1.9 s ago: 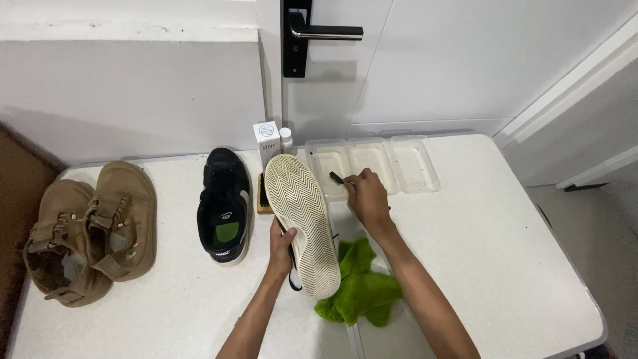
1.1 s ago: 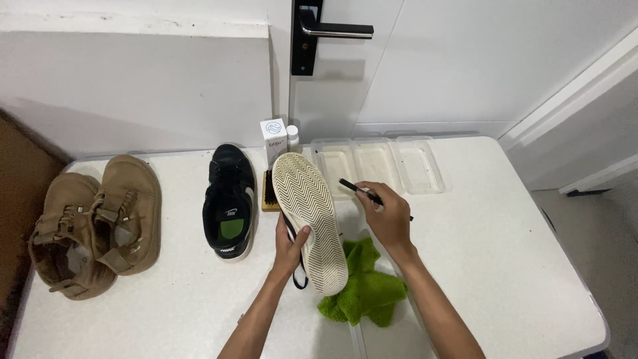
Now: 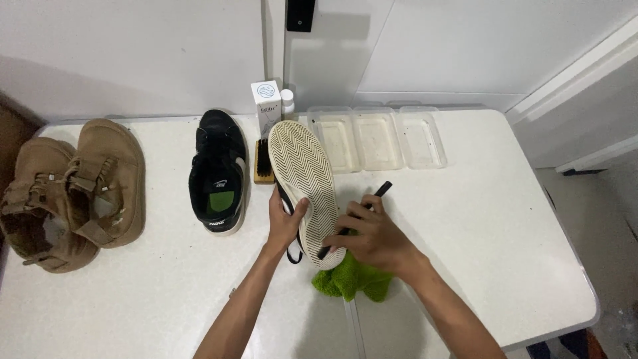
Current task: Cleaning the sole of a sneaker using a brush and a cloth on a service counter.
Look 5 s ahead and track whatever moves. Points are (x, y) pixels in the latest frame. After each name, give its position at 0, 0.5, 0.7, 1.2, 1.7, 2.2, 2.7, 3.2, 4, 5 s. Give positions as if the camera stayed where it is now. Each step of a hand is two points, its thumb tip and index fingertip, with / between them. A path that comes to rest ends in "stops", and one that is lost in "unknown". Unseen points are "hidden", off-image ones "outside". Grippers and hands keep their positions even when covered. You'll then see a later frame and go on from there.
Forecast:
thin black cleaning brush: (354, 220) (352, 222) (345, 223) (353, 227) (345, 221) (341, 214) (347, 220) (351, 222) (353, 229) (357, 220)
left hand: (305, 194)/(295, 173) (306, 192)/(296, 174) (304, 193)/(295, 177) (289, 191)/(293, 174) (309, 200)/(297, 174) stops
right hand: (325, 250)/(335, 246) (324, 254)/(334, 246) (314, 251)/(324, 249) (332, 237)/(325, 248) (312, 241)/(322, 244) (313, 235)/(320, 238) (319, 252)/(329, 244) (319, 249)/(335, 244) (326, 238)/(338, 251) (332, 228)/(339, 244)

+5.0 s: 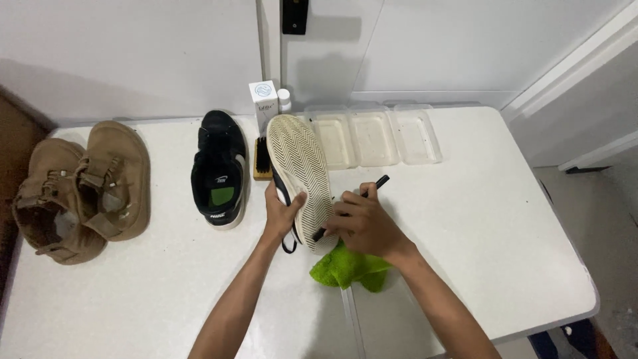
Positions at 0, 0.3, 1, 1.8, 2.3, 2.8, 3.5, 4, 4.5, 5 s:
thin black cleaning brush: (351, 208) (353, 218) (361, 206) (361, 205) (362, 211) (352, 209) (363, 199) (360, 194) (364, 193) (348, 212)
right hand: (327, 217)/(334, 232) (326, 225)/(337, 240) (336, 212)/(343, 224) (341, 210)/(345, 226) (336, 214)/(350, 228) (325, 217)/(339, 230) (337, 200)/(350, 217) (333, 199)/(346, 217) (337, 204)/(357, 217) (319, 222)/(335, 235)

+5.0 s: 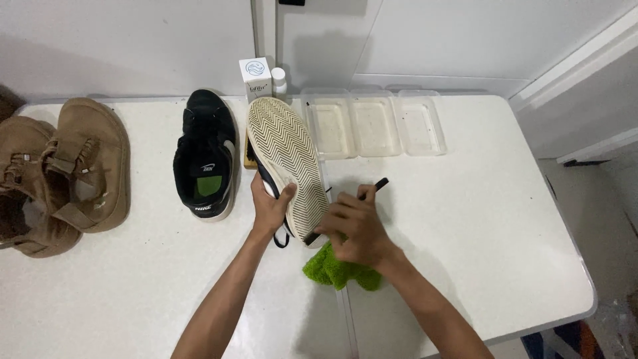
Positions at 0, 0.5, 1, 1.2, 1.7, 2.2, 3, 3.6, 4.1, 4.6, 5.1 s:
thin black cleaning brush: (346, 211) (352, 205) (334, 202) (340, 198) (333, 196) (333, 204) (335, 198) (349, 193) (346, 198) (360, 193) (343, 208)
right hand: (314, 221)/(331, 236) (323, 207)/(336, 226) (309, 211)/(319, 229) (314, 209)/(326, 227) (310, 205)/(323, 223) (307, 214)/(322, 230) (305, 208)/(322, 222) (323, 203)/(336, 215) (333, 205)/(341, 220) (337, 203)/(339, 210) (315, 223)/(324, 228)

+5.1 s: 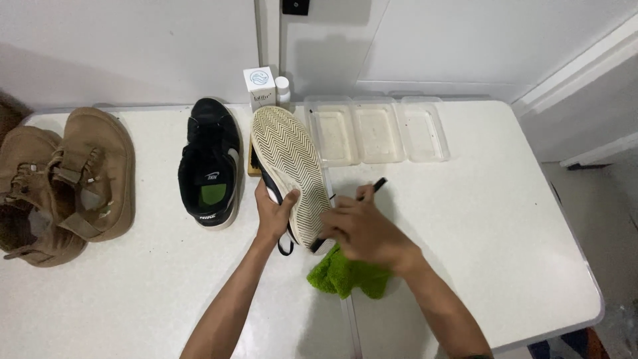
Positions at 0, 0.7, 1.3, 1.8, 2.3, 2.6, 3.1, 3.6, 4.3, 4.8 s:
thin black cleaning brush: (348, 215) (363, 204) (370, 201) (366, 197) (351, 208) (359, 199) (379, 184) (372, 190) stops
green microfiber cloth: (349, 270) (349, 270) (349, 270) (349, 270) (349, 270) (349, 270) (349, 270) (349, 270) (358, 259) (344, 247)
right hand: (320, 231)/(328, 236) (340, 217)/(335, 220) (353, 215)/(345, 218) (344, 206)/(339, 211) (322, 217)/(336, 232) (333, 205)/(342, 222) (369, 185)/(368, 186) (360, 184)/(361, 180) (354, 224)/(359, 214) (322, 227)/(316, 214)

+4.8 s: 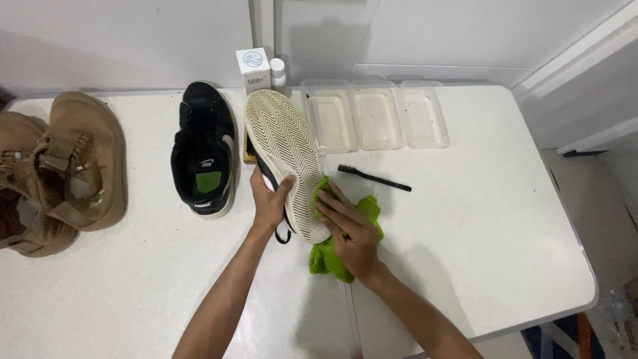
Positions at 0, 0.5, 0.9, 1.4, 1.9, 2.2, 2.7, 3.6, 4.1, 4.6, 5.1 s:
green microfiber cloth: (345, 233) (334, 231) (323, 245) (337, 233) (340, 219) (350, 218) (343, 231) (356, 234) (361, 232) (369, 238) (369, 238)
right hand: (320, 214)/(314, 201) (325, 212)/(325, 203) (316, 241)/(313, 239) (328, 217)/(328, 205) (295, 211)/(298, 205) (302, 239)/(302, 239) (311, 215)/(310, 207) (296, 218)/(298, 220) (329, 244)/(331, 238) (379, 173)/(375, 163) (363, 172)/(363, 166)

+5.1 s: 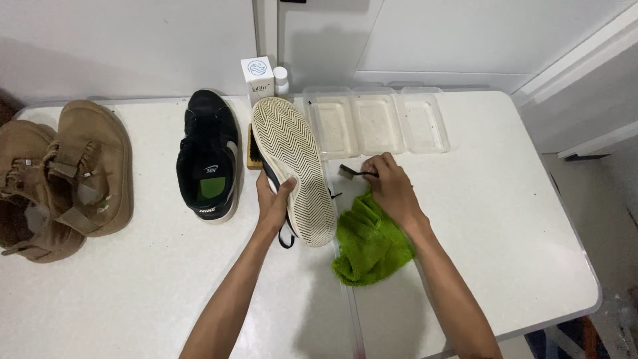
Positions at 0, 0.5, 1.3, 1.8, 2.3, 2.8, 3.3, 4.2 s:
thin black cleaning brush: (374, 175) (369, 151) (381, 156) (364, 190) (358, 198) (350, 198) stops
right hand: (365, 178)/(365, 172) (355, 145)/(355, 146) (353, 156)/(355, 150) (330, 206)/(336, 203) (328, 216)/(334, 219) (313, 224)/(330, 227) (315, 222)/(329, 232) (315, 217)/(330, 230)

